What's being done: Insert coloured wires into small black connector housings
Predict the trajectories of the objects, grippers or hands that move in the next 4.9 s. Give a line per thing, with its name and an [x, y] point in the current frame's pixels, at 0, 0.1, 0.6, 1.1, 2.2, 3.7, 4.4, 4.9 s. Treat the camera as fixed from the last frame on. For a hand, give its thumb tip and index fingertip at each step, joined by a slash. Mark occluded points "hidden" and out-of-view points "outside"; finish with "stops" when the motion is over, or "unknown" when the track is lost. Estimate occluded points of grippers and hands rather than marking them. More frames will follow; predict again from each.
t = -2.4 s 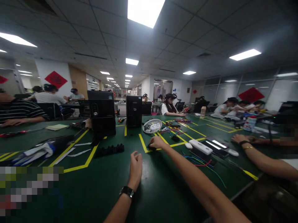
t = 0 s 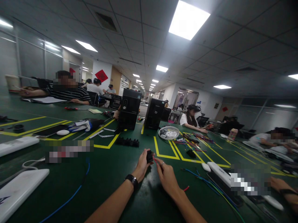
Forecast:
small black connector housing: [149, 157] [149, 158] [150, 158] [153, 158] [155, 161] hidden [148, 158] [152, 164]
red wire: [159, 165] [159, 164] [159, 164] [160, 165] [162, 167] [159, 171] [158, 169] [166, 174]
left hand: [146, 149]/[150, 150] [146, 149]/[150, 150] [145, 149]/[150, 150] [151, 151]/[153, 151] [156, 154]/[158, 156] unknown
right hand: [157, 164]/[153, 157] [157, 164]/[153, 157] [158, 165]/[154, 157] [159, 168]/[157, 155] [165, 169]/[157, 160] [154, 166]/[152, 169] [156, 167]/[155, 170] [152, 170]/[154, 161]

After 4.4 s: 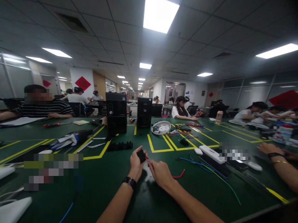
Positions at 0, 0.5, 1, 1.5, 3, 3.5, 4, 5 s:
small black connector housing: [141, 156] [147, 161] [141, 147] [136, 144] stops
small black connector housing: [184, 142] [184, 142] [184, 142] [184, 142] [184, 142] [168, 146] [152, 151] [148, 159]
red wire: [151, 164] [160, 167] [169, 158] hidden [81, 190] stops
left hand: [136, 149]/[139, 145] [143, 150]/[145, 154] [160, 162]/[161, 155] [161, 162]/[162, 155] unknown
right hand: [150, 163]/[150, 166] [146, 167]/[147, 158] [144, 148]/[144, 148] [138, 145]/[138, 145] [113, 152]/[116, 157] unknown

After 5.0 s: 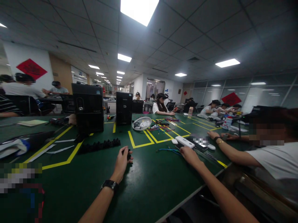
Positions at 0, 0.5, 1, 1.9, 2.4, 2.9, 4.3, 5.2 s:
small black connector housing: [129, 155] [128, 155] [123, 154] [118, 153] [119, 153] [120, 153] [126, 156] [124, 152]
green wire with yellow tip: [193, 164] [191, 157] [153, 139] [134, 157] [134, 157] [133, 158] [144, 163] [141, 158]
left hand: [127, 147]/[128, 147] [128, 148]/[129, 147] [119, 147]/[123, 147] [112, 147]/[120, 147] [114, 147]/[121, 147] [114, 146]/[121, 148] [124, 150]/[128, 150] [121, 147]/[125, 147]
right hand: [182, 152]/[181, 153] [182, 145]/[183, 147] [148, 138]/[148, 138] [131, 157]/[127, 153] [131, 157]/[127, 151] [131, 159]/[126, 154] [132, 158]/[127, 151] [132, 155]/[132, 160]

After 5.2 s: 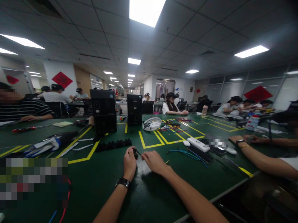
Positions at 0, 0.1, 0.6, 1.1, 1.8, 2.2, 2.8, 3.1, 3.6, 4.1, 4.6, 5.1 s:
small black connector housing: [135, 153] [136, 153] [134, 154] [133, 155] [133, 153] [133, 152] [130, 154] [129, 154] [138, 150] [136, 141] stops
row of black connector housings: [115, 144] [115, 144] [115, 144] [115, 144] [115, 144] [115, 144] [115, 144] [115, 144] [115, 144] [115, 144] [121, 142] [121, 142]
green wire with yellow tip: [151, 160] [153, 159] [158, 168] [157, 168] [150, 164] [150, 164] [154, 170] [152, 162] [156, 152] hidden hidden hidden
left hand: [132, 148]/[136, 148] [131, 147]/[136, 148] [129, 147]/[134, 147] [128, 148]/[134, 146] [129, 147]/[133, 144] [128, 146]/[132, 143] unknown
right hand: [142, 156]/[143, 161] [143, 154]/[143, 158] [138, 160]/[139, 163] [138, 160]/[137, 165] [140, 155]/[139, 163] [139, 155]/[138, 164] [137, 158]/[138, 167] [144, 150]/[144, 158] [139, 155]/[138, 149] [137, 142]/[138, 141] stops

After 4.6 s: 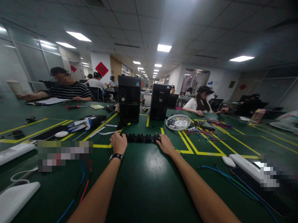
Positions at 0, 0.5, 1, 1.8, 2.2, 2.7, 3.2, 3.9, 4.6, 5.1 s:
small black connector housing: [157, 138] [157, 138] [157, 138] [162, 140] [170, 142] hidden hidden hidden hidden hidden
row of black connector housings: [142, 138] [142, 138] [141, 138] [145, 139] [153, 142] [165, 143] [188, 146] [199, 148] [197, 147] [197, 147]
small black connector housing: hidden hidden hidden hidden hidden hidden hidden hidden [151, 111] [160, 159]
green wire with yellow tip: hidden hidden hidden [187, 155] [197, 162] [206, 183] [217, 193] [162, 184] [112, 174] [40, 211]
blue wire: hidden hidden hidden hidden [221, 172] [221, 172] [221, 172] [221, 172] [221, 172] [228, 181]
left hand: [122, 133]/[119, 132] [124, 135]/[121, 133] [124, 135]/[121, 133] [128, 134]/[126, 132] [134, 136]/[132, 132] [145, 138]/[144, 134] [168, 142]/[167, 136] [179, 149]/[178, 138] [159, 117]/[154, 107] [161, 164]/[164, 148]
right hand: [157, 141]/[158, 138] [157, 141]/[158, 138] [157, 141]/[158, 138] [163, 143]/[163, 141] [171, 146]/[172, 143] [170, 169]/[169, 173] [176, 161]/[175, 165] [183, 152]/[180, 158] [128, 151]/[129, 159] [214, 173]/[204, 166]

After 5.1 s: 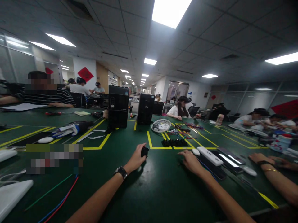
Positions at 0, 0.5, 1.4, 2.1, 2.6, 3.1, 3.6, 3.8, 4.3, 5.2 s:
small black connector housing: [145, 152] [140, 151] [138, 149] [142, 151] [142, 151] [143, 150] [144, 153] [144, 153] [140, 153] [139, 155]
blue wire: [196, 166] [157, 162] [154, 166] [154, 160] [153, 158] [154, 155] [154, 155] [154, 155] [146, 159] [142, 162]
left hand: [146, 156]/[148, 143] [141, 157]/[141, 145] [141, 153]/[139, 143] [144, 156]/[144, 145] [145, 156]/[142, 144] [146, 155]/[143, 144] [146, 161]/[145, 148] [146, 161]/[145, 148] [138, 145]/[141, 147] [137, 149]/[139, 146]
right hand: [184, 158]/[177, 155] [153, 146]/[152, 149] [147, 149]/[148, 152] [148, 152]/[147, 153] [147, 153]/[145, 151] [147, 152]/[145, 150] [149, 155]/[147, 155] [149, 155]/[147, 155] [143, 157]/[141, 155] [142, 158]/[142, 161]

